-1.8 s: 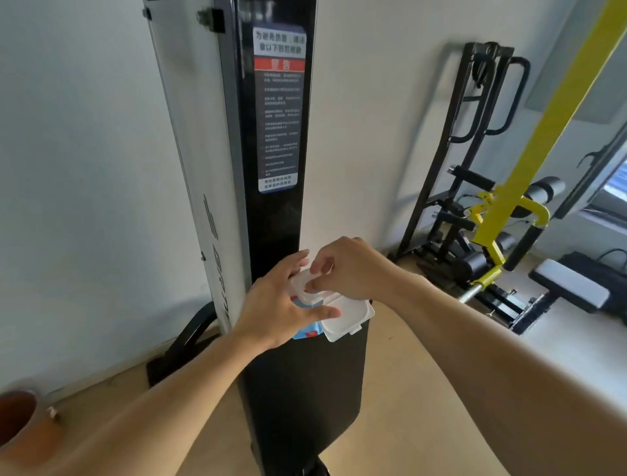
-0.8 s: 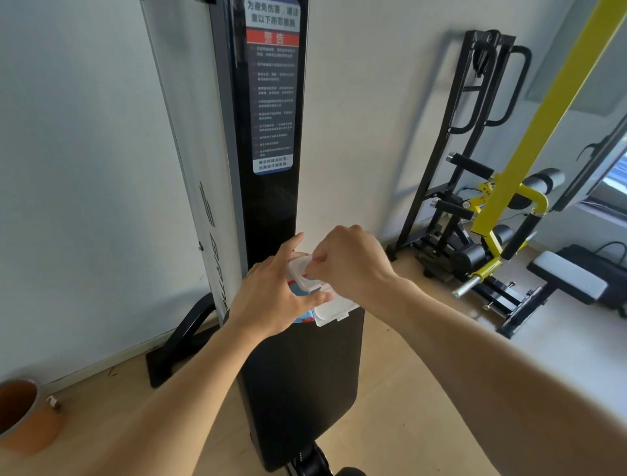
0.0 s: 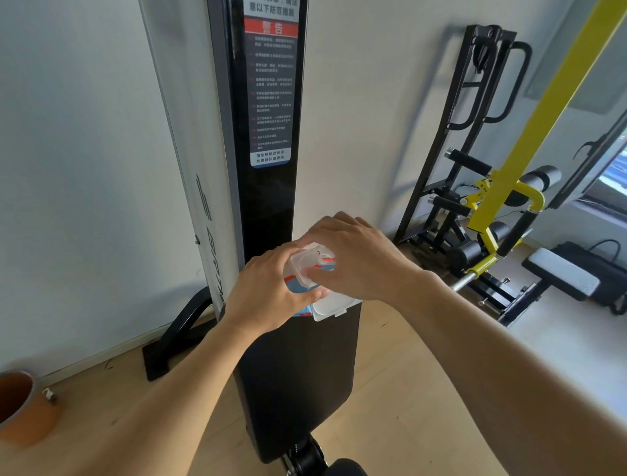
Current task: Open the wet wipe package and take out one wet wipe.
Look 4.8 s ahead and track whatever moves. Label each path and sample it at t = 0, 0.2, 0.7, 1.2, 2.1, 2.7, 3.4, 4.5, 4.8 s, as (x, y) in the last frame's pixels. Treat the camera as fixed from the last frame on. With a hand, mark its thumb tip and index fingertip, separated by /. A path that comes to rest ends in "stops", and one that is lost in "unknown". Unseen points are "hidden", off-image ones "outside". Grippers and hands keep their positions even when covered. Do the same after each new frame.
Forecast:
blue wet wipe package with white flip lid: (312, 285) (313, 283) (325, 283) (325, 282) (325, 280) (322, 278) stops
left hand: (327, 290)/(305, 243) (326, 288)/(302, 237) (336, 256)/(320, 251) (332, 258)/(321, 257) (324, 246)/(310, 223) (316, 247)/(313, 240) (292, 232)/(294, 220) (297, 235)/(302, 236) (306, 237)/(299, 240)
right hand: (305, 261)/(298, 244) (321, 252)/(316, 248) (351, 242)/(340, 235) (347, 242)/(337, 237) (352, 242)/(324, 240) (334, 242)/(331, 239) (336, 235)/(330, 230) (328, 229)/(327, 231) (317, 251)/(332, 249)

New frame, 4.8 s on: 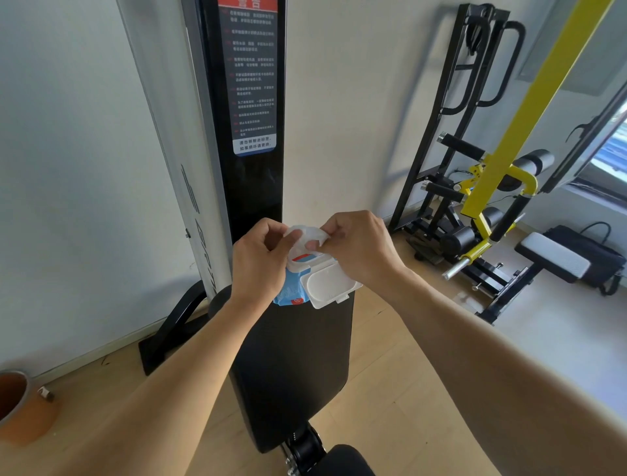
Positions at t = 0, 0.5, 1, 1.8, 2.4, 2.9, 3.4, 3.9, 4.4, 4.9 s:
white wet wipe: (307, 238) (298, 243) (303, 237) (310, 236) (331, 213) (399, 165) (381, 275) (347, 221) (329, 240) (332, 232)
left hand: (296, 227)/(288, 230) (283, 227)/(295, 226) (296, 233)/(295, 236) (294, 228)/(287, 239) (305, 238)/(292, 245) (303, 247)/(292, 249) (293, 233)/(302, 238) (297, 238)/(290, 234) (293, 241)/(292, 238) (285, 240)/(290, 240)
right hand: (307, 241)/(322, 239) (303, 237)/(304, 233) (305, 234)/(312, 233) (322, 216)/(324, 222) (365, 185)/(361, 182) (414, 138)/(408, 137) (311, 242)/(322, 226) (326, 232)/(333, 215) (299, 254)/(311, 241) (325, 231)/(316, 219)

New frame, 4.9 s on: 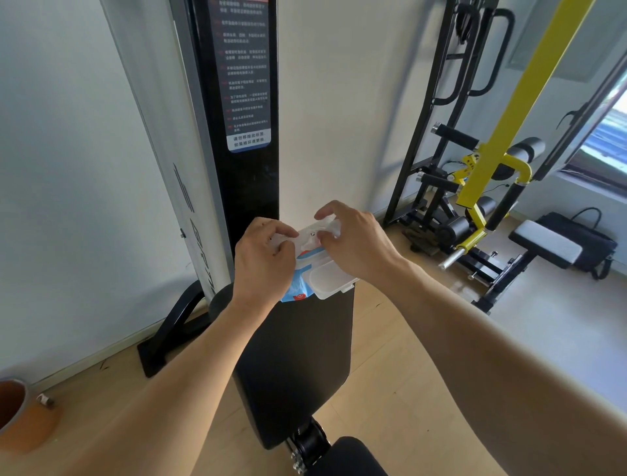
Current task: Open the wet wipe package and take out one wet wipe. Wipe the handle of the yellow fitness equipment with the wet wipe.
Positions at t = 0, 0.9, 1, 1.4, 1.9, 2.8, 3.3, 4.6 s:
blue wet wipe package with white flip lid: (312, 265) (313, 267) (311, 267) (310, 267) (315, 266) (293, 272) (329, 248) (620, 337)
white wet wipe: (331, 227) hidden hidden hidden hidden hidden (375, 250) outside
left hand: (284, 237)/(289, 237) (300, 239)/(303, 231) (310, 239)/(301, 227) (319, 230)/(305, 217) (312, 226)/(301, 207) (276, 225)/(285, 212) (309, 210)/(308, 209) outside
right hand: (324, 226)/(315, 214) (326, 224)/(332, 210) (323, 224)/(330, 209) (321, 220)/(331, 205) (321, 214)/(335, 205) (298, 248)/(291, 231) (357, 230)/(366, 231) outside

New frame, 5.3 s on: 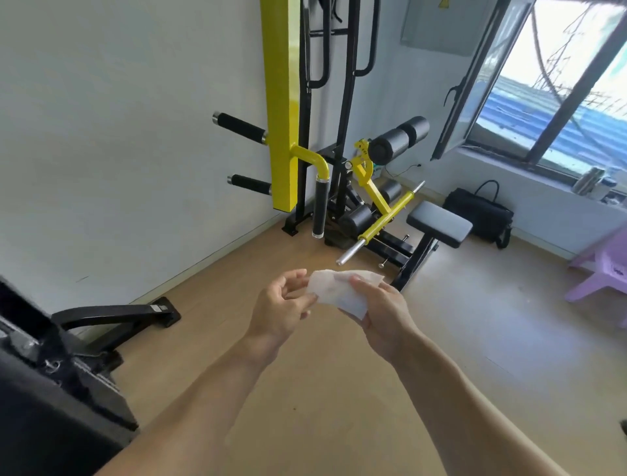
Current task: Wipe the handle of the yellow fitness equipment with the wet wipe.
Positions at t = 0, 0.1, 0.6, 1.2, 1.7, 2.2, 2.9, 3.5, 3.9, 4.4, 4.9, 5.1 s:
white wet wipe: (342, 290) (345, 261) (330, 191) (315, 203) (317, 203) (320, 196) (320, 196) (317, 209) (317, 210) (321, 200) (319, 217) (321, 195)
left hand: (316, 291)/(307, 271) (314, 265)/(308, 248) (322, 174)/(315, 165) (326, 169)/(322, 173) (328, 174)/(321, 175) (329, 175)/(321, 175) (325, 177)/(321, 173) (324, 177)/(320, 171) (325, 174)/(319, 169) stops
right hand: (351, 279)/(343, 277) (356, 250)/(350, 252) (339, 194)/(327, 190) (315, 194)/(316, 193) (316, 196)/(319, 197) (315, 190)/(320, 192) (317, 190)/(320, 184) (313, 201)/(317, 202) (313, 204)/(318, 205) (316, 196)/(324, 187) (316, 212)/(323, 212) (318, 189)/(326, 186)

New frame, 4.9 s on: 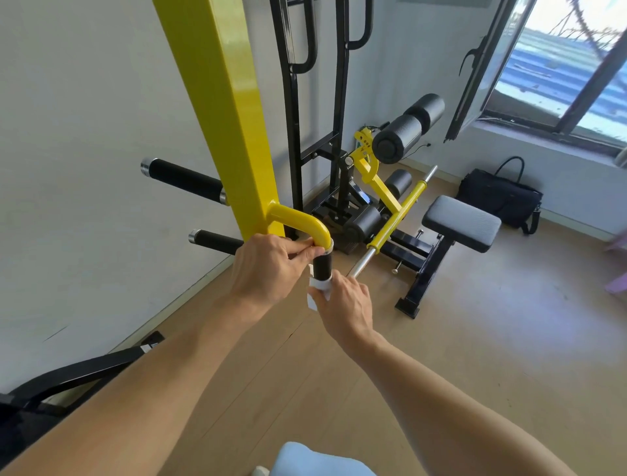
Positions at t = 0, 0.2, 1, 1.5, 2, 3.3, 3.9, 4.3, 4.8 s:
white wet wipe: (317, 292) (317, 268) (318, 267) (322, 291) (252, 295) (184, 189) (177, 201) (180, 192) (190, 196)
left hand: (324, 246)/(313, 236) (322, 244)/(311, 235) (325, 241)/(315, 235) (323, 240)/(314, 235) (223, 272)/(224, 266) (142, 165)/(155, 158) (134, 168)/(156, 162) stops
right hand: (312, 285)/(322, 283) (312, 261)/(323, 250) (311, 267)/(319, 263) (316, 294)/(325, 291) (241, 284)/(245, 289) (200, 185)/(204, 173) (184, 193)/(200, 183) (175, 190)/(205, 181) (190, 191)/(212, 180)

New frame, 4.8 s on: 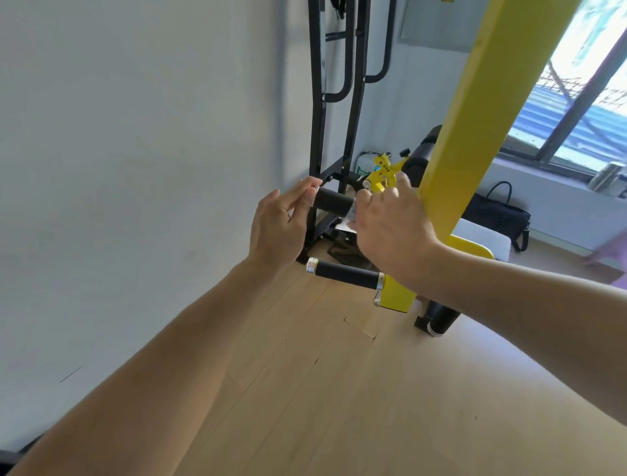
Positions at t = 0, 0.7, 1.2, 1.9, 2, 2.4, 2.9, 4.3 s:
white wet wipe: (349, 219) (321, 200) (330, 204) (350, 216) (328, 205) (343, 219) (362, 218) (325, 273)
left hand: (310, 188)/(318, 181) (312, 183)/(323, 179) (311, 186)/(317, 180) (314, 184)/(321, 176) (316, 183)/(322, 175) (314, 185)/(321, 176) (305, 185)/(312, 178) (309, 260)/(309, 252)
right hand: (355, 214)/(371, 203) (325, 203)/(341, 193) (336, 209)/(353, 199) (354, 209)/(371, 200) (328, 207)/(349, 200) (353, 212)/(367, 201) (372, 209)/(384, 201) (318, 271)/(329, 261)

